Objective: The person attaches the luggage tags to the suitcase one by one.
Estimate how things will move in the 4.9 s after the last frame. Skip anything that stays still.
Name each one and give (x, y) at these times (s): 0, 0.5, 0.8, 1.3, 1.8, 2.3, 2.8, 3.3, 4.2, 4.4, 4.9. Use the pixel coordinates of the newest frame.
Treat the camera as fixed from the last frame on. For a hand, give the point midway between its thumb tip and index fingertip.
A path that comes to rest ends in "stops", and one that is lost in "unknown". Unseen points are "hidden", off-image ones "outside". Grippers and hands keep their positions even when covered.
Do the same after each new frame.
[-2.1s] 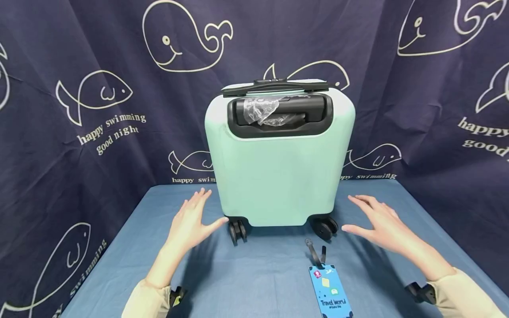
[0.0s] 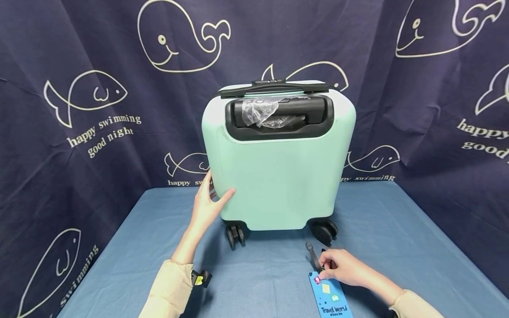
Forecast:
blue luggage tag with black strap: (329, 295) (331, 291) (331, 285) (332, 281) (339, 271) (342, 260) (341, 245) (335, 231) (332, 197) (331, 191) (329, 167)
right hand: (325, 274) (327, 266) (328, 261) (328, 256) (335, 249) (341, 237) (342, 223) (339, 212) (345, 175) (342, 169) (345, 142)

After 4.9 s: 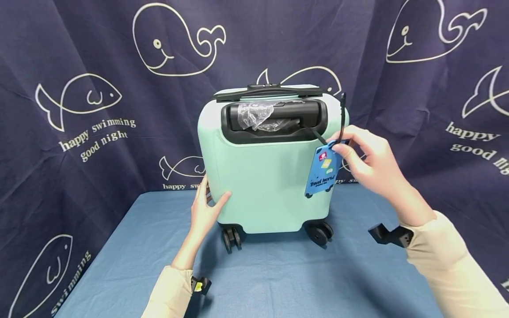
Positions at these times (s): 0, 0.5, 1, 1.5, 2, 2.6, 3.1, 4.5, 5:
blue luggage tag with black strap: (324, 169) (319, 144) (312, 132) (305, 122) (304, 120) (300, 115) (296, 112) (294, 109) (294, 105)
right hand: (338, 144) (333, 115) (319, 100) (304, 89) (296, 92) (292, 91) (288, 88) stops

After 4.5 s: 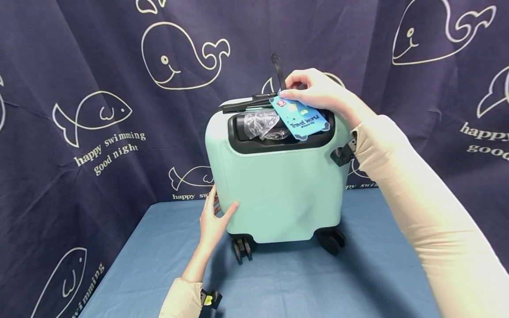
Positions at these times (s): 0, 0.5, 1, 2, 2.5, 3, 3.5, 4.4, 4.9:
left hand: (231, 192) (231, 192) (228, 188) (205, 146) (212, 118) (228, 105) (248, 99) (267, 98) (275, 99)

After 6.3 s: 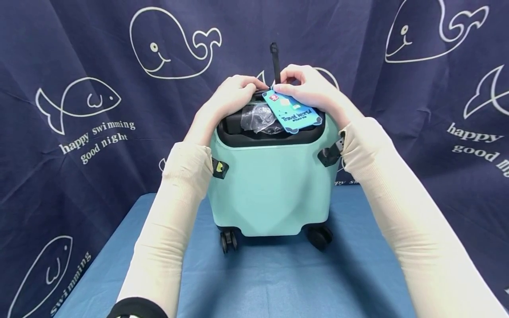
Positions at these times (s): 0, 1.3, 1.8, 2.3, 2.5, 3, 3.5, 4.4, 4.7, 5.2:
left hand: (264, 85) (264, 86) (265, 81) (272, 79) (271, 80) (271, 80) (271, 78) (268, 72) (270, 80) (270, 80)

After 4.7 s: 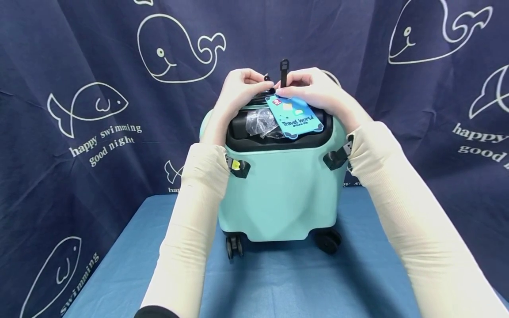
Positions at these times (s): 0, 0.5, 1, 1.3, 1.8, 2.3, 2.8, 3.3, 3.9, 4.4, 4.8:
right hand: (285, 93) (290, 88) (288, 89) (288, 87) (288, 82) (287, 80) (285, 72) stops

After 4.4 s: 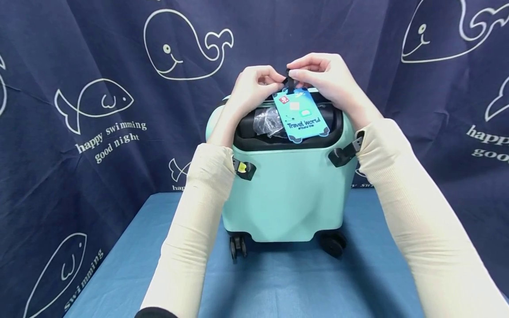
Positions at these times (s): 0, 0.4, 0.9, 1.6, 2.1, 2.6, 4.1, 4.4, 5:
right hand: (294, 69) (295, 66) (294, 70) (291, 76) (294, 72) (294, 73) (296, 80) stops

